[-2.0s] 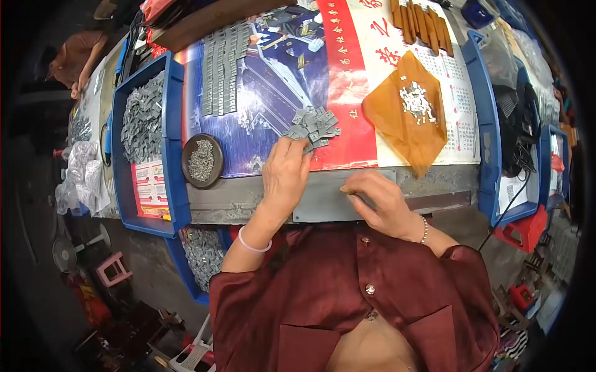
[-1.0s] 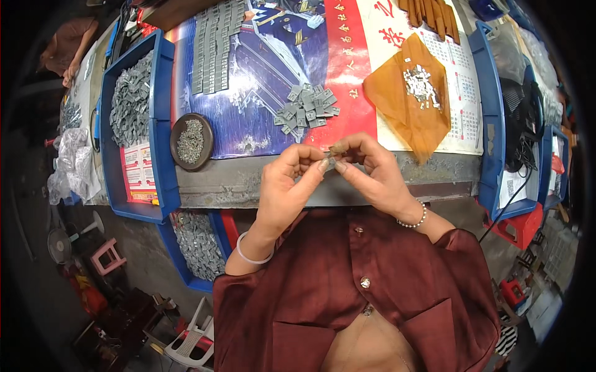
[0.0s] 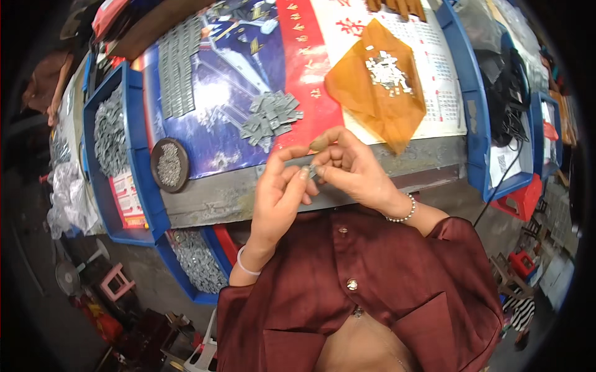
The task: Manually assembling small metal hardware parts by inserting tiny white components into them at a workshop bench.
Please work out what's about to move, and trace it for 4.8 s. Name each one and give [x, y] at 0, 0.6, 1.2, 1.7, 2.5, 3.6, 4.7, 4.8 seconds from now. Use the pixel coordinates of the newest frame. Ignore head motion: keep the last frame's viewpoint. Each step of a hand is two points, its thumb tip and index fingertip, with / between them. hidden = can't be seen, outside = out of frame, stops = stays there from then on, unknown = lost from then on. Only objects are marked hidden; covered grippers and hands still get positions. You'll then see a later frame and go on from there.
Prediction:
small gray metal plate: [312, 171] [391, 89] [387, 86] [391, 99] [392, 88] [345, 136] [337, 144] [336, 145]
left hand: [306, 171]/[305, 151] [312, 177]/[317, 160] [317, 175]/[323, 161] [362, 134]/[361, 128] [385, 115]/[383, 117] [338, 142]/[335, 116] [334, 151]/[325, 119] [335, 152]/[325, 119]
right hand: [320, 169]/[316, 147] [399, 97]/[398, 82] [396, 99]/[396, 85] [395, 96]/[398, 82] [402, 87]/[406, 78] [361, 126]/[365, 113] [344, 134]/[351, 125] [343, 134]/[351, 126]

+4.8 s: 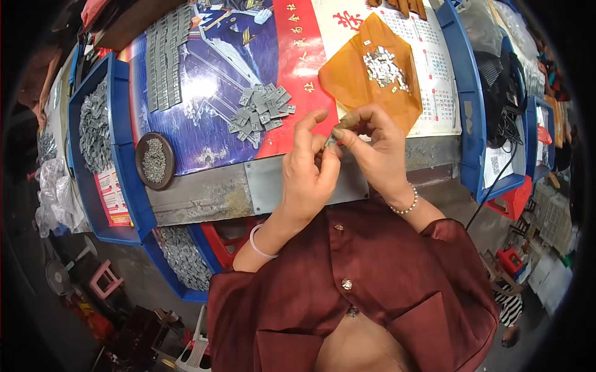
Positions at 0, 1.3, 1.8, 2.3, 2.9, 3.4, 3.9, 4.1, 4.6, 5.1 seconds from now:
small gray metal plate: [331, 141] [329, 147] [328, 146] [325, 149] [304, 151] [288, 157] [272, 167] [257, 173] [237, 182] [201, 49]
left hand: [328, 149]/[319, 114] [327, 154]/[318, 119] [326, 154]/[316, 120] [325, 155]/[318, 123] [308, 159]/[298, 127] [290, 166]/[276, 134] [271, 176]/[257, 143] [255, 181]/[238, 145] [249, 185]/[233, 145] [241, 181]/[213, 166]
right hand: [338, 131]/[347, 122] [337, 137]/[340, 126] [338, 138]/[339, 125] [336, 148]/[335, 131] [456, 361]/[480, 356] unknown

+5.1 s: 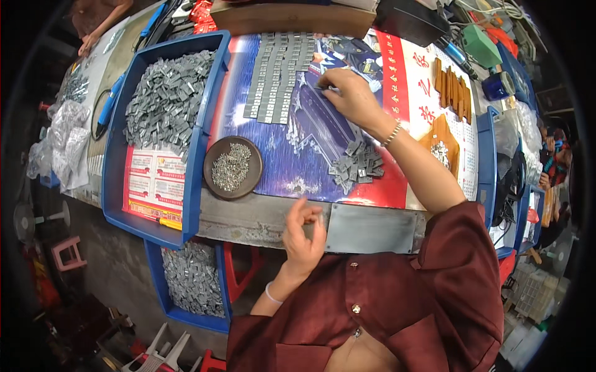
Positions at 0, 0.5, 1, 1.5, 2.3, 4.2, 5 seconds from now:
small gray metal plate: [319, 87] [302, 76] [302, 77] [315, 119] [330, 191] [310, 204] [313, 209]
left hand: [319, 218]/[301, 197] [319, 224]/[309, 210] [319, 223]/[310, 209] [313, 213]/[303, 195] [322, 193]/[322, 175] [305, 206]/[309, 194] [306, 210]/[310, 200]
right hand: [328, 92]/[326, 84] [311, 79]/[311, 72] [312, 77]/[313, 72] [322, 121]/[323, 117] [340, 183]/[334, 181] [358, 115]/[358, 110] [360, 130]/[358, 123]

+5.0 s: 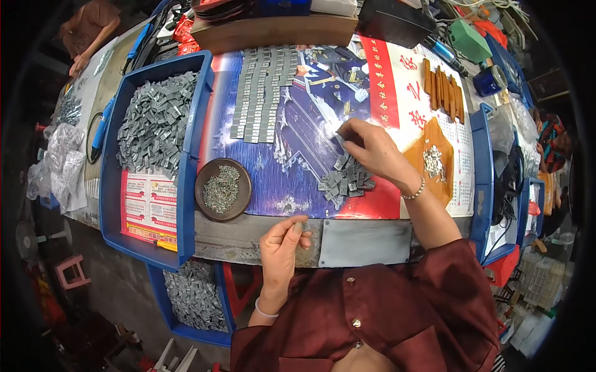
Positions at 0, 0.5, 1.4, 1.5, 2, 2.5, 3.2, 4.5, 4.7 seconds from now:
small gray metal plate: [305, 226] [305, 221] [302, 227] [301, 228] [299, 232] [289, 232] [298, 228] [326, 227] [337, 224]
left hand: [298, 227]/[302, 216] [306, 227]/[304, 211] [294, 225]/[304, 220] [295, 224]/[306, 223] [286, 223]/[296, 229] [275, 227]/[287, 226] [287, 228]/[295, 219] [317, 227]/[324, 221] [329, 225]/[333, 219]
right hand: [349, 143]/[347, 135] [354, 162]/[352, 150] [311, 141]/[298, 123] [314, 150]/[300, 133] [324, 156]/[308, 141] [346, 163]/[332, 147] [335, 215]/[334, 206] [344, 216]/[346, 205] [347, 216]/[350, 203]

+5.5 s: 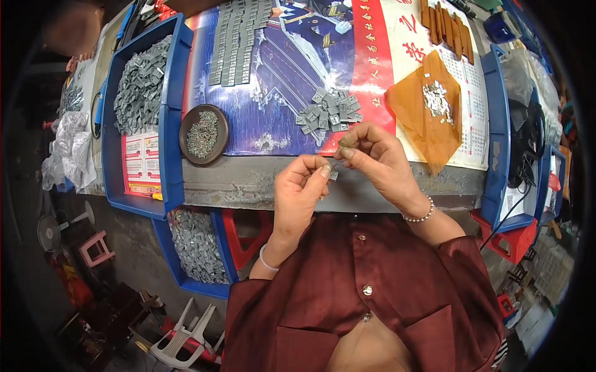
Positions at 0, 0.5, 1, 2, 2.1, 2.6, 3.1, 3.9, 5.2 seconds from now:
small gray metal plate: [332, 175] [334, 174] [328, 159] [334, 156] [335, 155] [332, 151] [335, 159] [344, 161] [333, 173]
left hand: [326, 167]/[329, 166] [326, 171]/[330, 165] [324, 163]/[326, 149] [329, 165]/[329, 148] [330, 166]/[329, 149] [329, 164]/[325, 146] [334, 162]/[332, 149] [338, 166]/[338, 152] [328, 178]/[317, 144]
right hand: [347, 150]/[345, 142] [339, 163]/[341, 152] [348, 150]/[356, 142] [341, 156]/[346, 148] [342, 155]/[346, 146] [339, 152]/[344, 143] [341, 150]/[348, 143] [354, 162]/[351, 147] [354, 170]/[342, 149]

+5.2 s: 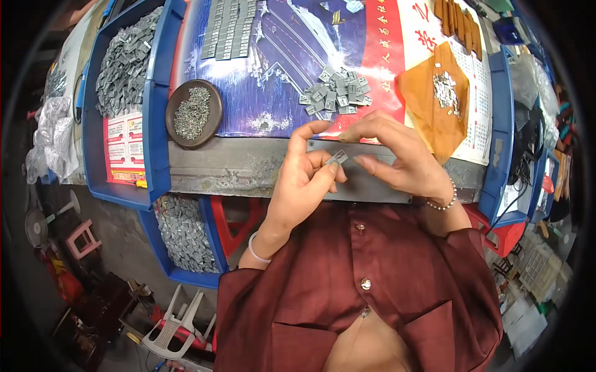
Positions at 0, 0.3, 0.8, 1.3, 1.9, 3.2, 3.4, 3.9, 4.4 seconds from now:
small gray metal plate: [338, 158] [330, 163] [306, 26] [265, 5] [265, 2] hidden hidden hidden hidden
small gray metal plate: hidden hidden hidden hidden hidden hidden [332, 125] [339, 154] [355, 159]
left hand: [333, 164]/[321, 126] [324, 165]/[318, 126] [285, 155]/[271, 133] [286, 163]/[273, 149] [287, 162]/[273, 147] [279, 155]/[271, 138] [297, 155]/[295, 134] [323, 152]/[334, 162] [347, 159]/[345, 155]
right hand: [364, 156]/[353, 133] [347, 169]/[329, 153] [321, 38]/[314, 22] [277, 7]/outside [272, 4]/outside [335, 93]/[324, 80] [337, 134]/[325, 101] [353, 161]/[350, 129] [364, 165]/[363, 148]

